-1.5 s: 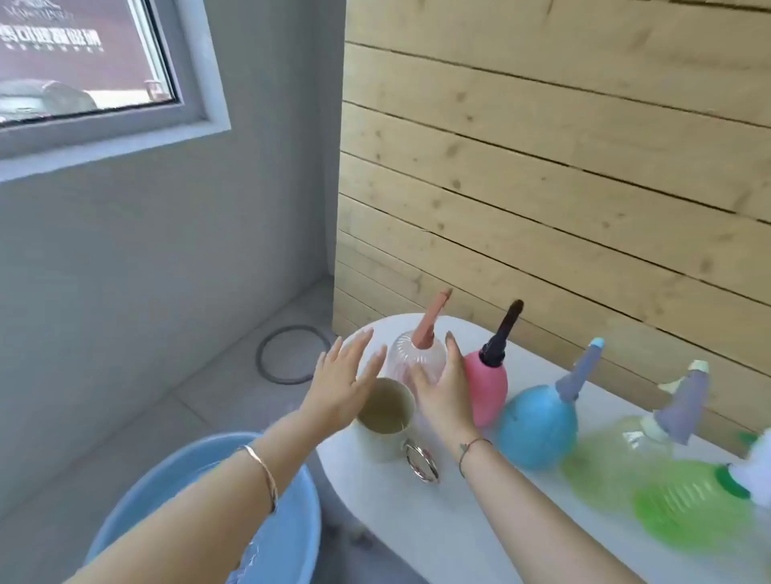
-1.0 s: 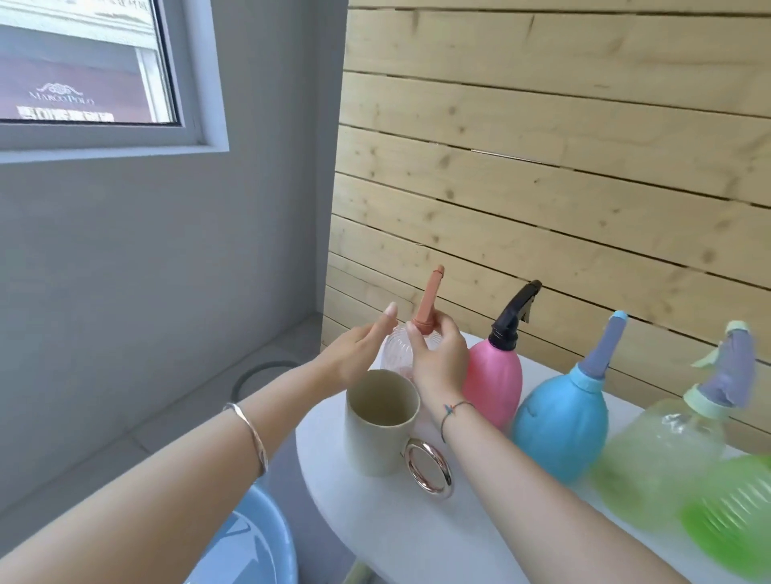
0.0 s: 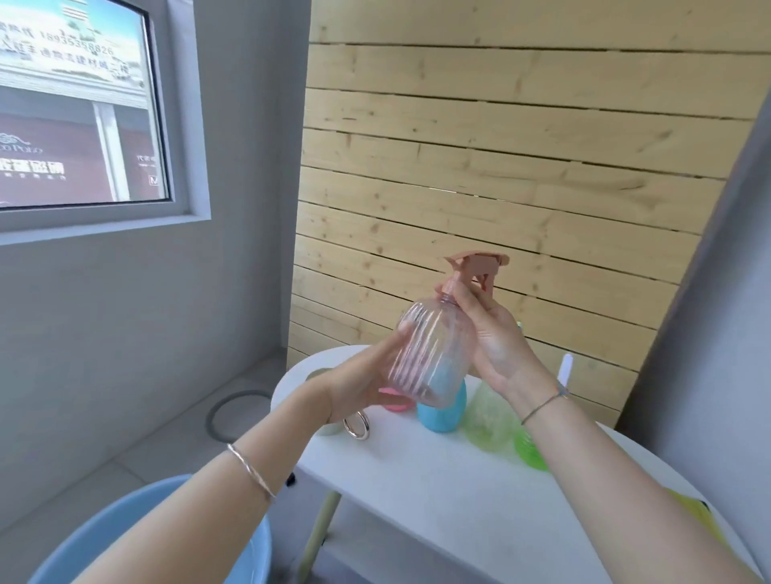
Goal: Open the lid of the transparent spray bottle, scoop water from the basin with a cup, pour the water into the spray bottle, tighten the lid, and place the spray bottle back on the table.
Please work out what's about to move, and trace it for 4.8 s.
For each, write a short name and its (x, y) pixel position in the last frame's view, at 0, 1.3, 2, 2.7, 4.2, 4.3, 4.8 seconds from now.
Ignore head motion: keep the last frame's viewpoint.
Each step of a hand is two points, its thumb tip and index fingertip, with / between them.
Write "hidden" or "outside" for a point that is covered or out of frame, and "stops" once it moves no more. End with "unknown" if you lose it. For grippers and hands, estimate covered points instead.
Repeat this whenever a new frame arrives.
transparent ribbed spray bottle: (431, 352) (452, 404) (424, 418) (380, 447) (196, 490) (157, 496) (92, 519)
salmon trigger spray head with tube: (475, 270) (494, 300) (534, 215) (431, 409) (428, 458) stops
cream mug with metal ring handle: (323, 403) (323, 403) (323, 403) (323, 403) (323, 404) (302, 405) (198, 481)
left hand: (419, 327)/(434, 348) (467, 368)/(450, 366) (442, 413)/(433, 385) (398, 440)/(382, 410) (210, 479)/(198, 456) (174, 485)/(161, 463) (116, 519)/(99, 482)
right hand: (451, 285)/(439, 284) (460, 323)/(453, 319) (513, 227)/(505, 231) (439, 426)/(430, 439) (348, 403)/(338, 418) (331, 396)/(322, 413) (227, 446)/(238, 467)

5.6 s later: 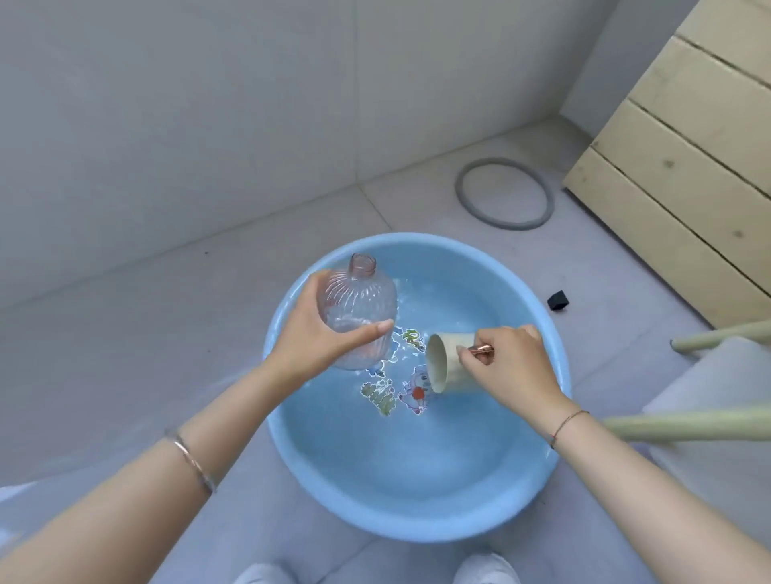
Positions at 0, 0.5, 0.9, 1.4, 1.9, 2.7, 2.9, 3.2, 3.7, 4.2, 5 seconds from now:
transparent ribbed spray bottle: (358, 313) (346, 337) (358, 338) (377, 355) (377, 359) (380, 360) (381, 360) (383, 361) (386, 361) (386, 361) (368, 353)
cream mug with metal ring handle: (453, 362) (433, 365) (430, 333) (424, 318) (430, 321) (413, 315) (411, 314) (407, 312) (405, 309) (395, 304) (446, 358)
left hand: (396, 327)/(352, 278) (375, 352)/(340, 302) (389, 378)/(353, 307) (401, 397)/(372, 323) (403, 401)/(373, 329) (401, 401)/(372, 330) (401, 401)/(374, 328) (406, 402)/(376, 330) (409, 402)/(378, 329) (409, 402)/(380, 331) (394, 392)/(362, 326)
right hand: (461, 343)/(490, 364) (461, 349)/(494, 373) (492, 323)/(532, 353) (492, 302)/(532, 332) (494, 305)/(535, 334) (483, 303)/(527, 331) (480, 305)/(524, 330) (476, 303)/(521, 329) (468, 303)/(504, 328) (454, 304)/(487, 333) (465, 348)/(497, 362)

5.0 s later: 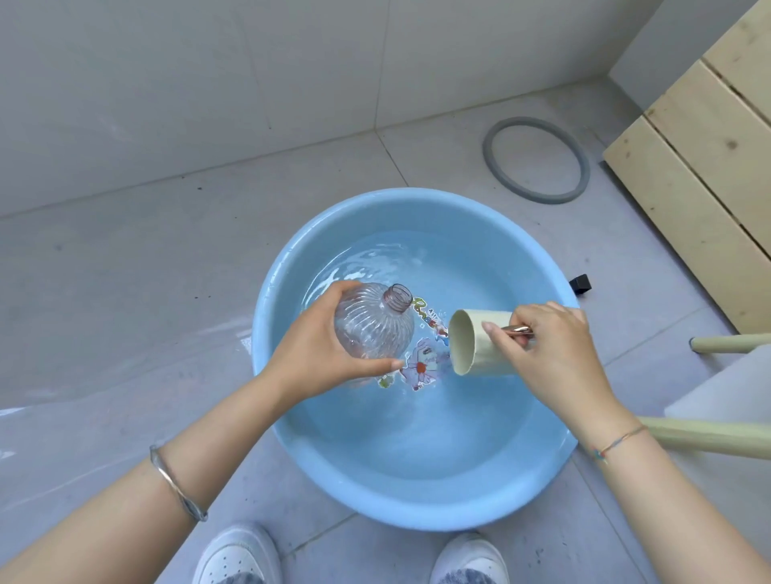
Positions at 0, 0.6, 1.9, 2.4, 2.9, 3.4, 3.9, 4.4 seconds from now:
transparent ribbed spray bottle: (375, 321) (376, 324) (391, 332) (389, 334) (389, 335) (390, 336) (383, 332) (380, 329)
cream mug with metal ring handle: (481, 342) (464, 351) (493, 288) (494, 285) (493, 279) (479, 275) (497, 312) (482, 347)
left hand: (401, 368)/(371, 290) (404, 370)/(372, 290) (415, 379)/(387, 297) (414, 380)/(385, 301) (413, 381)/(384, 301) (416, 381)/(388, 302) (411, 377)/(379, 299) (406, 374)/(377, 297)
right hand: (484, 327)/(521, 348) (479, 333)/(519, 360) (536, 278)/(578, 322) (527, 274)/(566, 316) (512, 272)/(552, 314) (486, 279)/(520, 320) (514, 297)/(550, 327) (480, 344)/(507, 353)

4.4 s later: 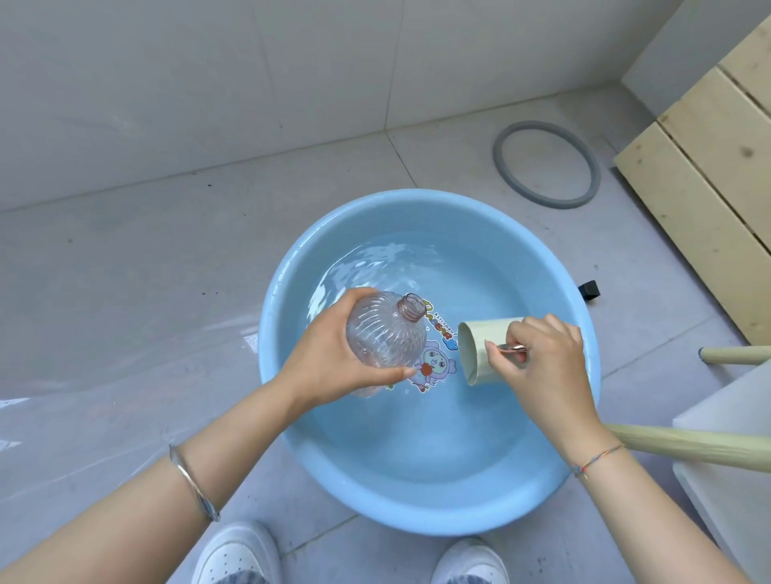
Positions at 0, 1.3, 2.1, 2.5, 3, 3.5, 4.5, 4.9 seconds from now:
cream mug with metal ring handle: (489, 350) (498, 298) (513, 283) (517, 278) (511, 272) (486, 274) (487, 351) (483, 335)
left hand: (412, 376)/(384, 298) (423, 378)/(393, 292) (419, 379)/(390, 297) (421, 380)/(392, 298) (423, 382)/(393, 297) (427, 382)/(396, 296) (420, 372)/(386, 292) (418, 371)/(384, 293)
right hand: (487, 348)/(514, 357) (552, 282)/(584, 322) (552, 270)/(593, 317) (547, 268)/(593, 312) (527, 270)/(566, 315) (496, 280)/(527, 322) (489, 348)/(516, 364) (526, 312)/(558, 353)

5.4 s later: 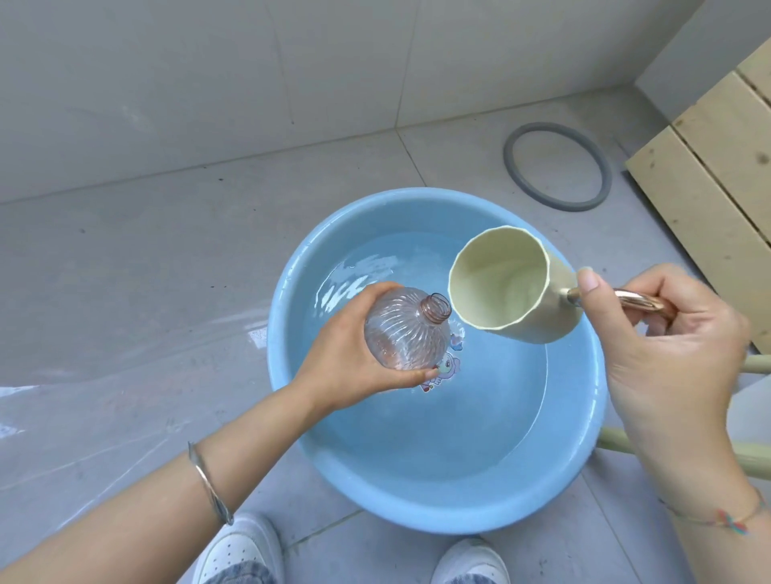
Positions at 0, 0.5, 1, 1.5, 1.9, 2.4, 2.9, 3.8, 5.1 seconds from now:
cream mug with metal ring handle: (514, 285) (523, 284) (522, 275) (501, 274) (523, 320) (503, 357) (497, 307) (498, 285) (496, 262)
right hand: (588, 273)/(618, 327) (564, 274)/(595, 323) (546, 273)/(581, 320) (517, 283)/(549, 327) (549, 305)/(575, 336) (508, 350)/(532, 366) (549, 292)/(573, 332) (529, 278)/(564, 321) (515, 271)/(548, 319)

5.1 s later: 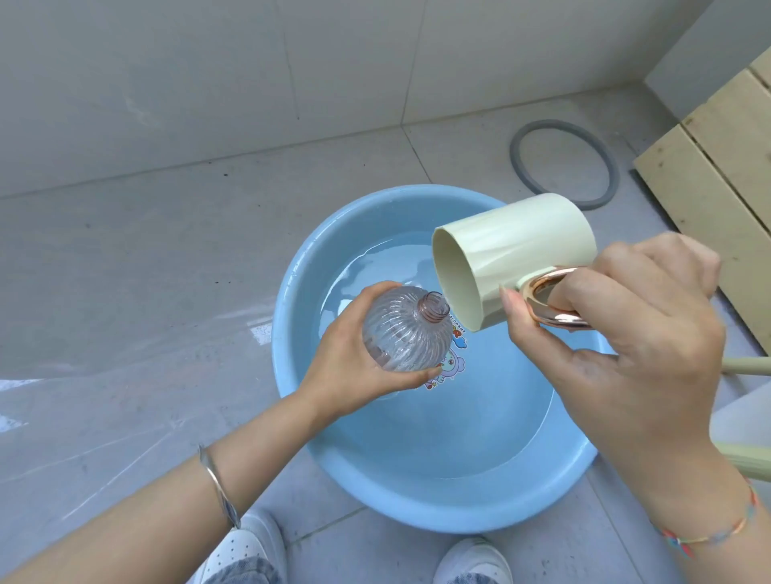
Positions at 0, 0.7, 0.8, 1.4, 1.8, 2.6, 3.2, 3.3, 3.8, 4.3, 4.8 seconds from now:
transparent ribbed spray bottle: (407, 329) (463, 258) (561, 216) hidden hidden hidden hidden hidden hidden hidden hidden
left hand: (437, 373)/(410, 291) (527, 336)/(462, 192) (639, 332)/(562, 120) unknown
right hand: (527, 269)/(560, 318) outside outside unknown

